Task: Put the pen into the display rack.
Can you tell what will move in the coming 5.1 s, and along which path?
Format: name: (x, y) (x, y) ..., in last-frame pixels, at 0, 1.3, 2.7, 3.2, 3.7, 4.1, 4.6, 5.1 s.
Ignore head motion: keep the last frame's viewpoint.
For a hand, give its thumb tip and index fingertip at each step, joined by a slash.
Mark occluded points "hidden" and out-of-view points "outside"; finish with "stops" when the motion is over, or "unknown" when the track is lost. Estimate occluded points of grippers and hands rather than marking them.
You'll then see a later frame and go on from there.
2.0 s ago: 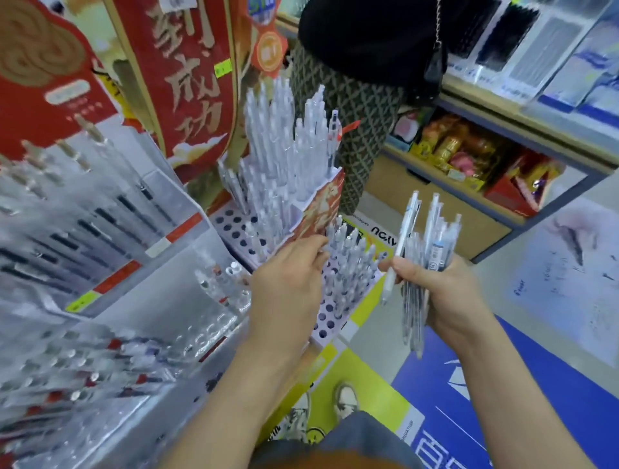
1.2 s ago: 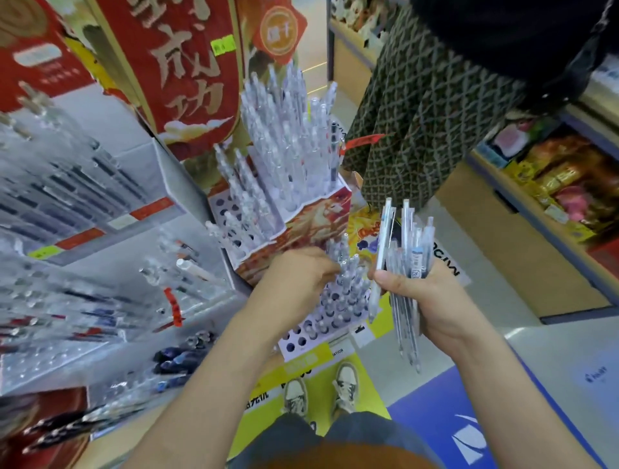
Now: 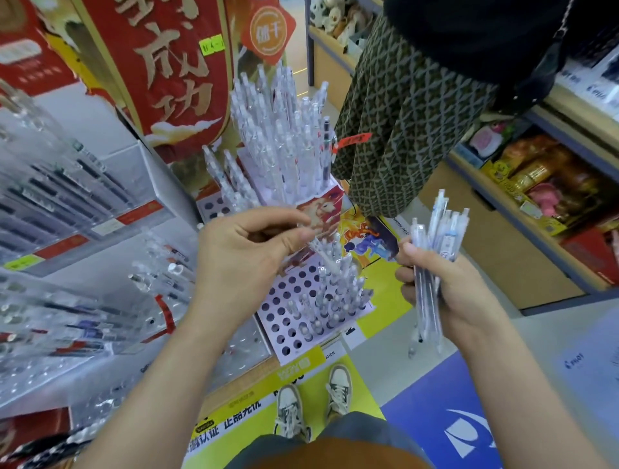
bunch of white and clear pens: (432, 271) (408, 284) (397, 282) (281, 305) (190, 326) (185, 323) (174, 325) (136, 353)
clear pen with blue label: hidden (396, 284) (356, 273) (75, 316) outside (61, 324) (72, 322) (72, 321)
clear gel pen: hidden hidden hidden hidden hidden (152, 358) (130, 370) (102, 400)
left hand: (314, 229)/(311, 218) (327, 284)/(330, 281) (310, 235)/(325, 228) (5, 264)/outside outside (76, 286)/(73, 279) (86, 274)/(87, 276) (85, 309)/(106, 289)
right hand: (392, 254)/(397, 244) (382, 253)/(371, 264) (357, 273)/(359, 275) (251, 314)/(243, 307) (143, 314)/(154, 300) (135, 319)/(163, 309) (116, 339)/(146, 316) (69, 351)/(100, 326)

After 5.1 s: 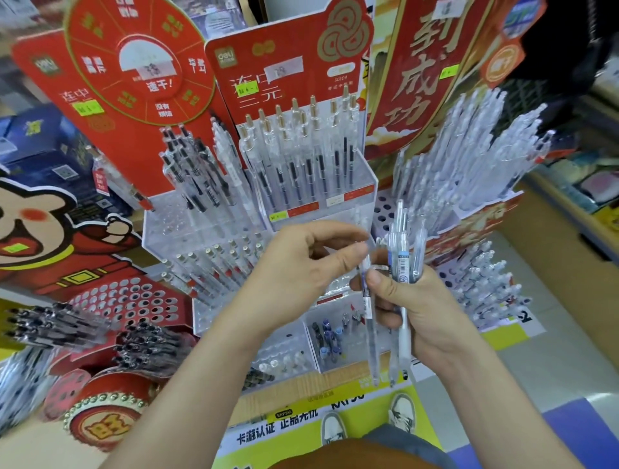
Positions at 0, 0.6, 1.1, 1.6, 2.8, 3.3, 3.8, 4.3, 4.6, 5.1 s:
bunch of white and clear pens: (404, 285) (426, 265) (398, 275) (381, 279) (378, 292) (446, 286) (614, 280) (586, 267) (583, 264) (579, 271)
clear gel pen: (370, 317) (270, 203) hidden hidden hidden hidden hidden hidden hidden hidden
white pen with light blue label: hidden hidden hidden hidden (339, 270) (350, 208) (480, 251) hidden hidden hidden
left hand: (364, 248)/(375, 237) (242, 172)/(229, 152) (273, 207)/(273, 202) (280, 216)/(278, 216) (313, 213)/(314, 211) (308, 157)/(310, 144) (482, 235)/(488, 222) (467, 249)/(464, 240) (464, 255)/(453, 268) (465, 259)/(450, 267)
right hand: (364, 272)/(361, 265) (388, 255)/(375, 243) (362, 256)/(346, 235) (344, 275)/(338, 220) (338, 271)/(327, 270) (414, 259)/(396, 252) (572, 256)/(567, 225) (557, 241)/(534, 224) (545, 247)/(529, 226) (550, 242)/(537, 240)

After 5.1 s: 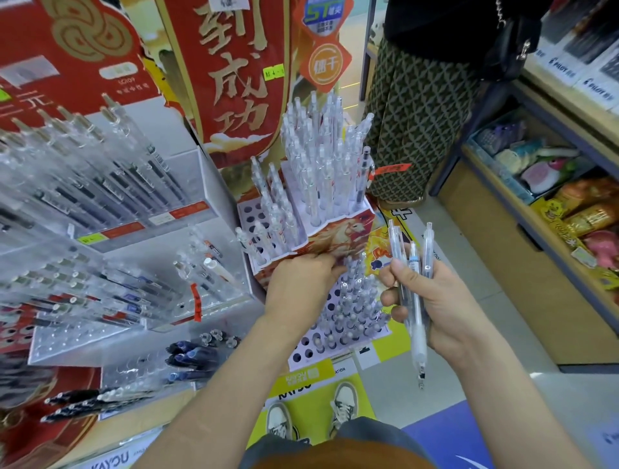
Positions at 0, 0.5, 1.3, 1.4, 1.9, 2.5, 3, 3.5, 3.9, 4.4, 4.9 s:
bunch of white and clear pens: (414, 295) (415, 309) (387, 319) (364, 313) (231, 306) (218, 299) (201, 304) (183, 313) (164, 322) (158, 321) (375, 280)
clear pen with blue label: (400, 271) (390, 280) (335, 276) (280, 260) (41, 238) (110, 271) (125, 281) hidden hidden hidden hidden
white pen with light blue label: hidden hidden hidden hidden hidden (204, 324) (181, 329) (164, 338) (132, 334) (124, 333) (186, 275)
left hand: (339, 272)/(324, 280) (347, 256)/(342, 264) (292, 228)/(303, 218) (228, 210)/(245, 198) outside (108, 233)/(107, 227) (117, 249)/(120, 251) (117, 256)/(128, 238) (91, 248)/(99, 246) (62, 266)/(82, 255) (173, 238)/(159, 227)
right hand: (388, 264)/(385, 258) (390, 264)/(385, 262) (347, 281)/(338, 274) (325, 272)/(323, 273) (194, 272)/(191, 272) (198, 252)/(187, 263) (166, 265)/(166, 257) (144, 266)/(133, 257) (118, 288)/(125, 288) (117, 296)/(109, 305) (363, 241)/(328, 235)

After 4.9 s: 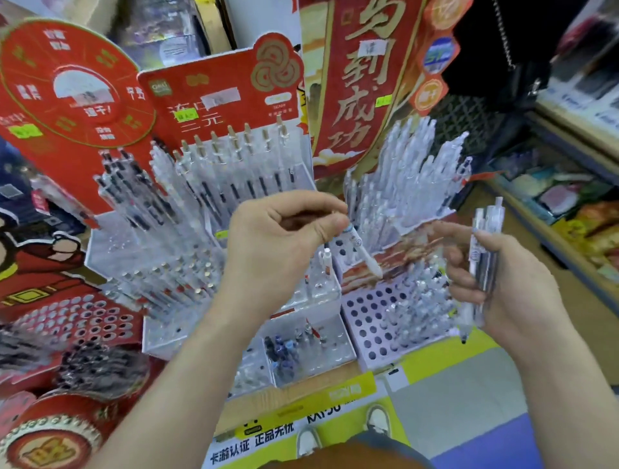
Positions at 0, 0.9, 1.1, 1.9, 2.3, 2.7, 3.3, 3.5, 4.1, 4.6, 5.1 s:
white pen with light blue label: hidden (506, 282) (503, 284) (488, 279) (484, 278) (471, 282) (448, 271) (447, 269) hidden hidden hidden
clear pen with blue label: hidden (523, 258) (522, 261) (516, 270) (511, 270) (496, 272) (487, 275) (490, 275) (493, 276) (483, 272) (497, 286)
left hand: (345, 220)/(346, 209) (410, 275)/(412, 267) (409, 279)/(413, 276) (392, 300)/(400, 289) (412, 267)/(422, 257) (443, 240)/(442, 233) (415, 231)/(427, 224) (414, 232)/(418, 224) (403, 267)/(403, 259) (406, 268)/(403, 264) (408, 264)/(405, 258)
right hand: (466, 234)/(431, 230) (495, 246)/(480, 241) (488, 248)/(473, 244) (479, 260)/(463, 252) (474, 261)/(469, 258) (473, 246)/(451, 256) (447, 275)/(441, 271) (457, 250)/(441, 259) (493, 241)/(470, 238) (491, 250)/(467, 238) (489, 251)/(475, 250)

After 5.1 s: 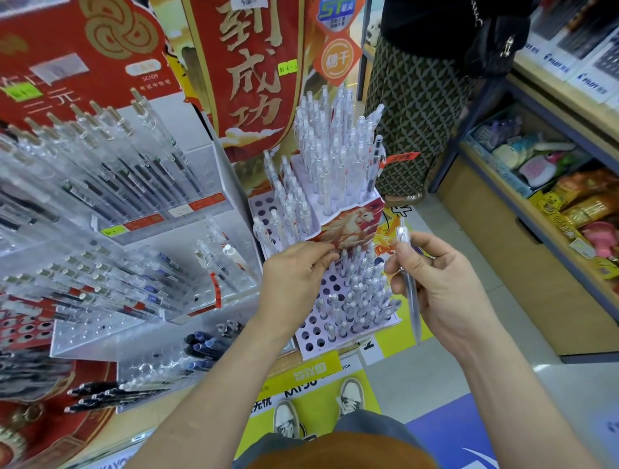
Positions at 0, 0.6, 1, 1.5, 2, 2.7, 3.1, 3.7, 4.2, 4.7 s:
clear pen with blue label: (410, 282) (399, 268) (397, 265) (368, 261) (276, 227) (139, 250) (154, 266) hidden hidden hidden
left hand: (334, 256)/(333, 249) (323, 282)/(329, 277) (326, 264)/(335, 262) (343, 227)/(349, 221) (221, 186)/(227, 177) (137, 227)/(140, 219) (156, 239)/(152, 244) (145, 249)/(151, 254) outside outside
right hand: (400, 245)/(395, 241) (404, 247)/(386, 231) (397, 253)/(391, 237) (357, 273)/(365, 245) (323, 252)/(313, 244) (205, 270)/(180, 271) (186, 286)/(163, 278) (154, 299)/(131, 292) (99, 309)/(60, 310) outside

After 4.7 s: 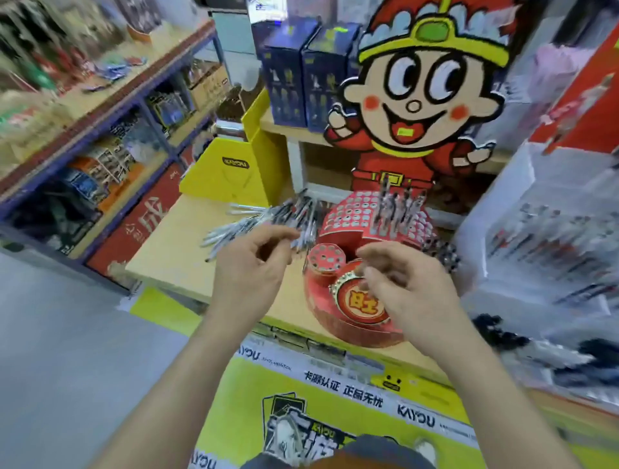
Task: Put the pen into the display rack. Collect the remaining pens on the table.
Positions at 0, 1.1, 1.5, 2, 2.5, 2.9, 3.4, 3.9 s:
bunch of assorted clear pens: hidden (240, 239) (224, 247) (222, 273) (230, 259) (237, 258) (224, 232) (237, 239)
pair of white pens: (250, 210) (250, 210) (250, 210) (254, 213) (252, 216) (244, 217) (223, 228) (240, 232)
left hand: (285, 243)/(302, 237) (225, 253)/(224, 237) (202, 258)/(217, 239) (226, 223)/(237, 204) (230, 217)/(233, 206) (214, 207)/(220, 211) (205, 229)/(199, 229) (217, 223)/(209, 227)
right hand: (359, 268)/(351, 259) (220, 250)/(219, 248) (211, 232)/(213, 242) (217, 251)/(219, 253) (216, 247)/(210, 256) (219, 241)/(222, 250) (199, 214)/(208, 221) (207, 220)/(215, 220)

